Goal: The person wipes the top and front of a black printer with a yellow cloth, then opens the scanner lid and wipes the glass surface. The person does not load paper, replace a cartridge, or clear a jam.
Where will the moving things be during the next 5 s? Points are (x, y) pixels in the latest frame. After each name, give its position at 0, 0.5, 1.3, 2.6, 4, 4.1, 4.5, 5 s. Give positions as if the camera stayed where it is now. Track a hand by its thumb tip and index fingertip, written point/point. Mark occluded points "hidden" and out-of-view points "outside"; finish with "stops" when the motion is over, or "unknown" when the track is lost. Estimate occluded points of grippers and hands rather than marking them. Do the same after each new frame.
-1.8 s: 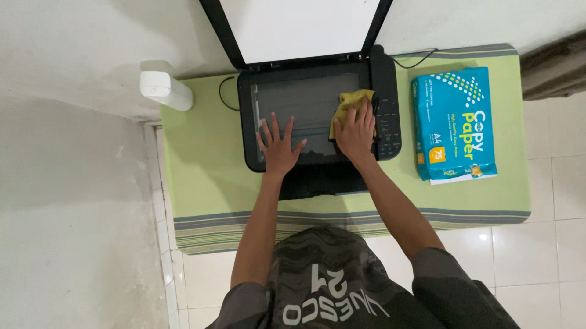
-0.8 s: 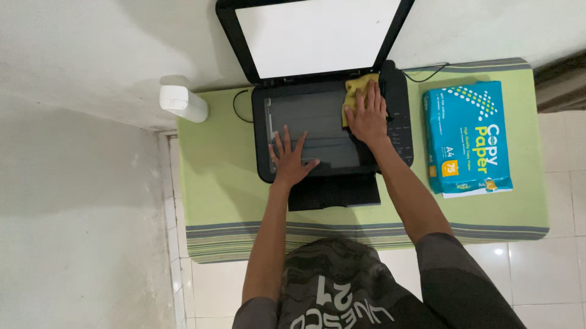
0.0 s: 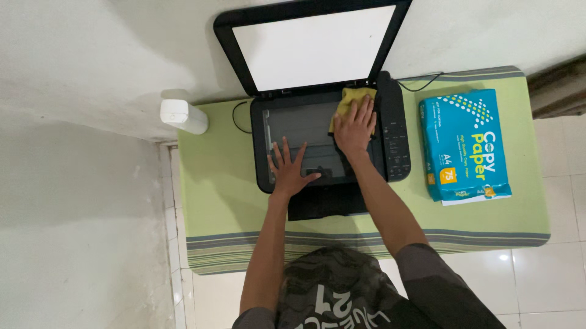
yellow cleaning cloth: (353, 111) (355, 111) (341, 117) (346, 122) (345, 148) (346, 149) (337, 152) (355, 153)
left hand: (322, 177)/(306, 145) (321, 176)/(305, 144) (322, 175)/(306, 144) (321, 176)/(306, 144) (285, 169)/(270, 154) stops
right hand: (337, 115)/(356, 98) (334, 114)/(356, 96) (327, 123)/(333, 104) (331, 129)/(342, 110) (328, 157)/(337, 136) (333, 162)/(337, 139) (321, 161)/(330, 141) (337, 157)/(347, 140)

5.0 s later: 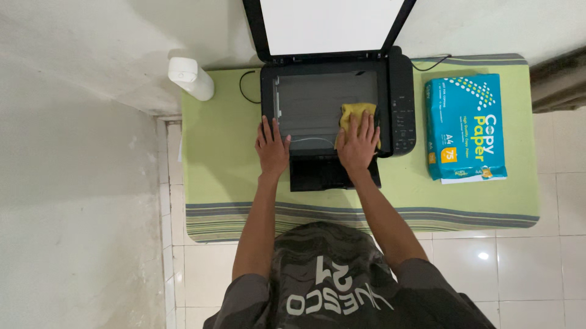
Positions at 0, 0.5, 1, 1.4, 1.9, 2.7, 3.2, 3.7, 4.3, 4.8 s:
yellow cleaning cloth: (359, 126) (362, 136) (359, 141) (355, 141) (361, 138) (347, 122) (355, 111) (351, 92) (347, 105) (339, 80)
left hand: (288, 137)/(274, 120) (289, 137)/(275, 121) (287, 136)/(273, 120) (286, 137)/(274, 120) (286, 136)/(275, 120) (359, 134)/(355, 113) (369, 128)/(367, 106) (372, 106)/(361, 85) (364, 121)/(356, 100) (359, 89)/(345, 70)
right hand: (341, 130)/(353, 113) (348, 144)/(351, 128) (347, 152)/(350, 135) (340, 146)/(348, 130) (345, 141)/(356, 126) (387, 125)/(387, 114) (390, 114)/(391, 103) (385, 108)/(388, 93) (386, 102)/(388, 88) (387, 102)/(388, 89)

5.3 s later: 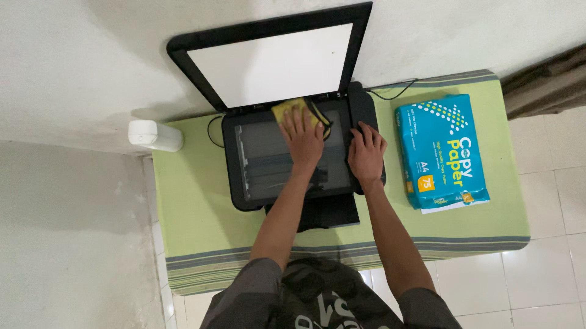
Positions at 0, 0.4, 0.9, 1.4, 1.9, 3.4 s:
yellow cleaning cloth: (299, 121) (326, 120) (320, 120) (300, 120) (316, 118) (296, 123)
left hand: (320, 123)/(304, 107) (347, 132)/(337, 112) (341, 130)/(329, 111) (321, 125)/(306, 109) (333, 128)/(323, 110) (316, 125)/(301, 108)

